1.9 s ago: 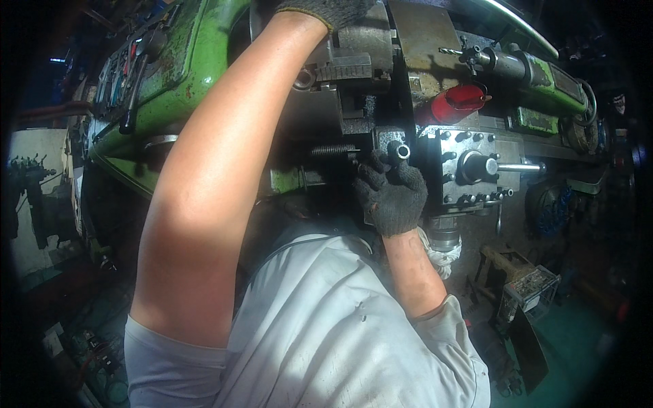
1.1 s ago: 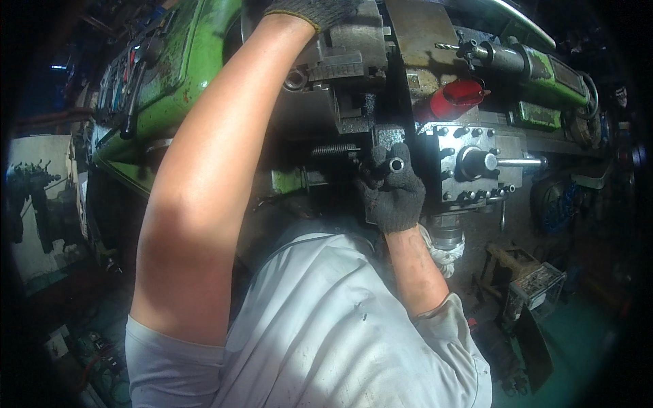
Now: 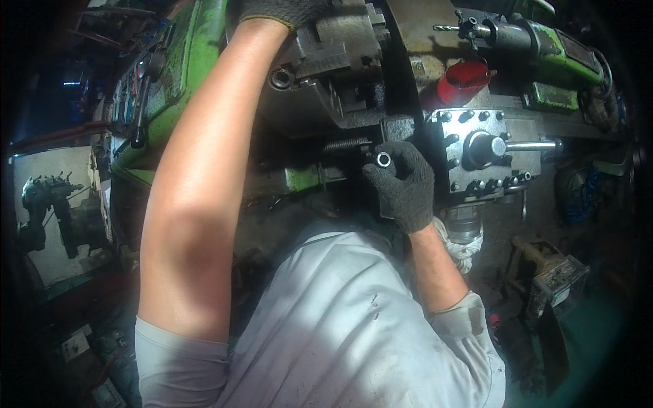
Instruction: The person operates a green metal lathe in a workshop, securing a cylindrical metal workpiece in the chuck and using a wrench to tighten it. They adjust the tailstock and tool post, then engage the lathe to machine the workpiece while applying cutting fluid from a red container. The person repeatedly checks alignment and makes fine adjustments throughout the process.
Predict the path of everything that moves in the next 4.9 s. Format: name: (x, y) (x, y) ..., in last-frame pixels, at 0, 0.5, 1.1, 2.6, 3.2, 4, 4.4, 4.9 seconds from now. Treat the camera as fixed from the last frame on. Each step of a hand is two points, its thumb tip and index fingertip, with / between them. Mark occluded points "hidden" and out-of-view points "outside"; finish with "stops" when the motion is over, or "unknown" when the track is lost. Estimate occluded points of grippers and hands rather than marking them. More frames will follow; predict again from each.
small cylindrical metal workpiece: (383, 160) (387, 164) (380, 165) (350, 195) (373, 130) (394, 68) (401, 45) (401, 46)
chuck wrench with long steel pipe handle: hidden hidden hidden outside outside (409, 7) outside outside
left hand: outside outside outside outside outside (319, 23)/outside outside outside
right hand: (368, 172)/(379, 152) (372, 176)/(384, 163) (383, 183)/(387, 167) (333, 205)/(353, 190) (367, 142)/(374, 122) (413, 54)/(421, 49) (409, 46)/(416, 40) (403, 37)/(416, 32)

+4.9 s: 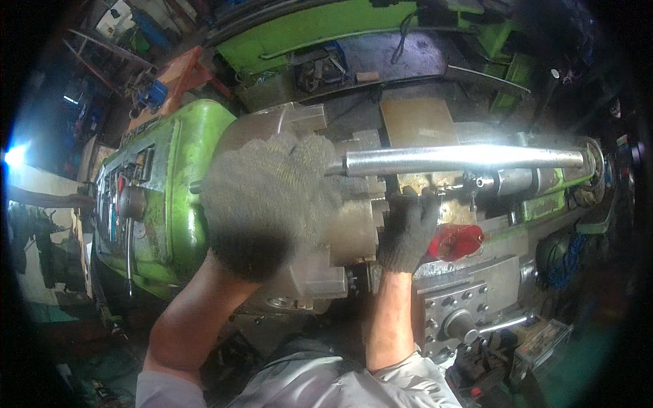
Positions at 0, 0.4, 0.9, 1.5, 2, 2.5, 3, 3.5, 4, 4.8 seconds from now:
small cylindrical metal workpiece: (396, 202) (396, 201) (395, 200) (397, 197) (399, 195) (395, 194) (392, 193) (389, 192) stops
chuck wrench with long steel pipe handle: (408, 160) (406, 213) (410, 221) (407, 151) (404, 136) (410, 182) (409, 182) (410, 154) (411, 143) (409, 140)
left hand: (321, 195)/(319, 167) (337, 241)/(324, 203) (327, 246)/(315, 214) (310, 188)/(309, 157) (322, 176)/(317, 145) (323, 221)/(318, 184) (321, 220)/(313, 193) (325, 195)/(312, 178) (327, 190)/(309, 168) (321, 184)/(310, 161)
right hand: (401, 202)/(415, 190) (392, 205)/(400, 200) (402, 202)/(415, 191) (405, 196)/(413, 184) (406, 193)/(423, 181) (400, 194)/(413, 181) (405, 190)/(405, 177) (404, 194)/(403, 181) (397, 197)/(399, 176) (386, 203)/(391, 188)

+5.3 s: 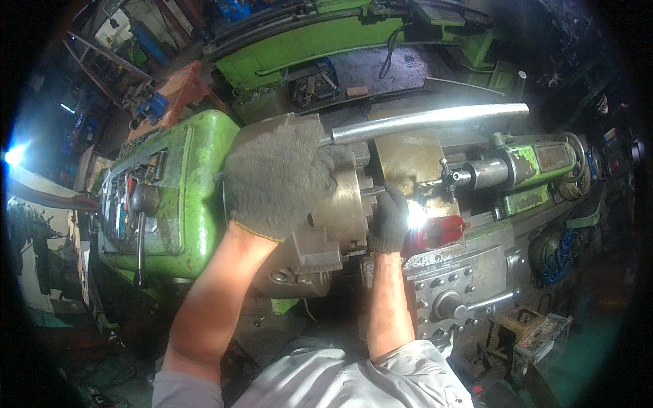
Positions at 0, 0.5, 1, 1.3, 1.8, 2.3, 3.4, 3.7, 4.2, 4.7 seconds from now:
chuck wrench with long steel pipe handle: (386, 125) (382, 117) (406, 143) (317, 235) (334, 70) (289, 106) (410, 133) (435, 154) (455, 170) (424, 192)
left hand: (317, 159)/(317, 140) (312, 155)/(316, 143) (321, 147)/(313, 138) (310, 109)/(313, 74) (324, 100)/(324, 77) (385, 227)/(387, 190) (347, 138)/(341, 126) (342, 143)/(349, 124) (348, 123)/(353, 113) (350, 120)/(350, 111)
right hand: (378, 195)/(383, 181) (379, 195)/(383, 183) (380, 193)/(380, 184) (378, 191)/(379, 181) (380, 190)/(381, 180) (379, 193)/(382, 182) (494, 156)/(509, 154) (512, 215)/(536, 214) (521, 242)/(543, 253) (469, 307)/(494, 313)

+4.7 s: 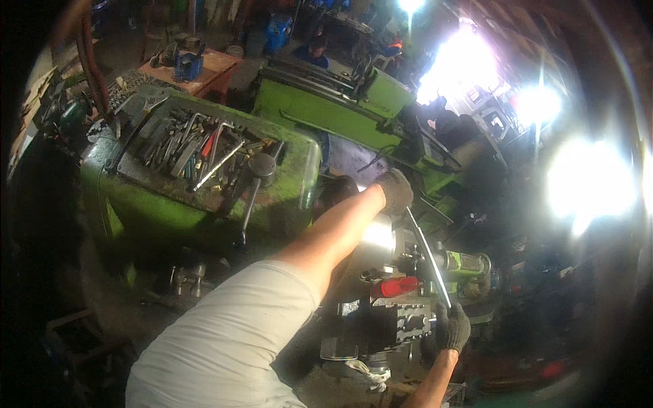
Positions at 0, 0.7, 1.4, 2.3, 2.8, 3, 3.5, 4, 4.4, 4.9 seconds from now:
chuck wrench with long steel pipe handle: (426, 250) (431, 241) (423, 202) (431, 210) (428, 212) (417, 206) (407, 192) (406, 188) (404, 193) (408, 196)
left hand: (399, 205)/(396, 199) (395, 200)/(401, 192) (391, 225)/(385, 210) (413, 237)/(406, 216) (403, 223)/(401, 216) (400, 222)/(394, 214) (375, 202)/(361, 195) (374, 198)/(358, 191) (367, 194)/(354, 187) (370, 197)/(360, 191)
right hand: (440, 305)/(449, 312) (450, 296)/(458, 282) (421, 225)/(435, 199) (414, 220)/(414, 208) (426, 216)/(432, 196) (436, 208)/(445, 192) (435, 194)/(437, 190) (430, 192)/(436, 189) (437, 204)/(443, 200) (434, 208)/(445, 201)

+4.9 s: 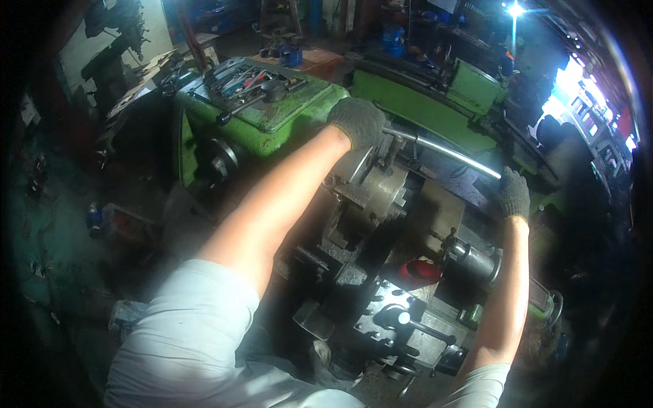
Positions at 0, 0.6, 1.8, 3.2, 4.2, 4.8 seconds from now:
chuck wrench with long steel pipe handle: (439, 148) (475, 148) (437, 209) (446, 205) (444, 191) (436, 189)
left hand: (376, 130)/(370, 126) (424, 141)/(420, 134) (420, 169)/(415, 163) (419, 182)/(423, 159) (421, 163)/(419, 144) (415, 157)/(418, 145)
right hand: (485, 181)/(505, 178) (535, 182)/(538, 182) (456, 302)/(447, 296) (455, 282)/(467, 293) (462, 251)/(469, 256) (448, 264)/(460, 271)

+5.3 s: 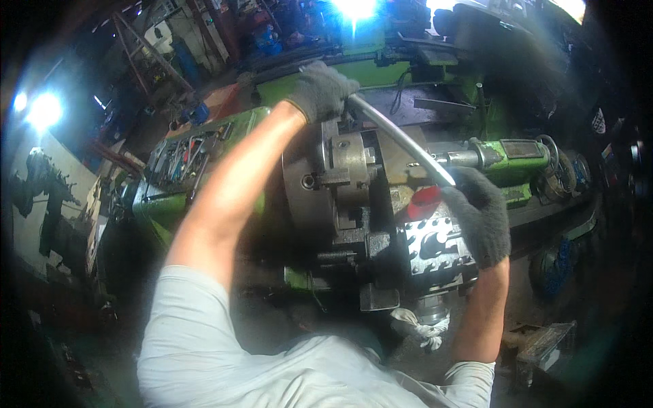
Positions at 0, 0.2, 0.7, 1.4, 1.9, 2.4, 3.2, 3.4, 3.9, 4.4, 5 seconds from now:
chuck wrench with long steel pipe handle: (393, 131) (389, 173) (204, 263) (233, 295) (244, 288) hidden hidden hidden hidden hidden hidden
square steel tool post with clamp handle: (433, 244) (433, 244) (433, 244) (433, 244) (433, 244) (433, 244) (429, 243) (431, 242) (434, 247) (431, 243) (422, 232)
left hand: (340, 105)/(343, 98) (317, 154)/(327, 138) (226, 311)/(222, 302) (257, 295)/(256, 292) (265, 280)/(264, 280) (182, 202)/(180, 199) (218, 195)/(219, 187) (299, 250)/(296, 251) (315, 288)/(325, 292) (308, 322)/(305, 325) (416, 221)/(403, 203)
right hand: (441, 191)/(442, 178) (466, 230)/(468, 209) (416, 330)/(423, 322) (389, 390)/(395, 387) (390, 405)/(396, 403) (486, 240)/(495, 230) (459, 199)/(468, 204) (467, 197)/(477, 201) (472, 195)/(484, 196) (463, 199)/(471, 200) (446, 206)/(444, 198)

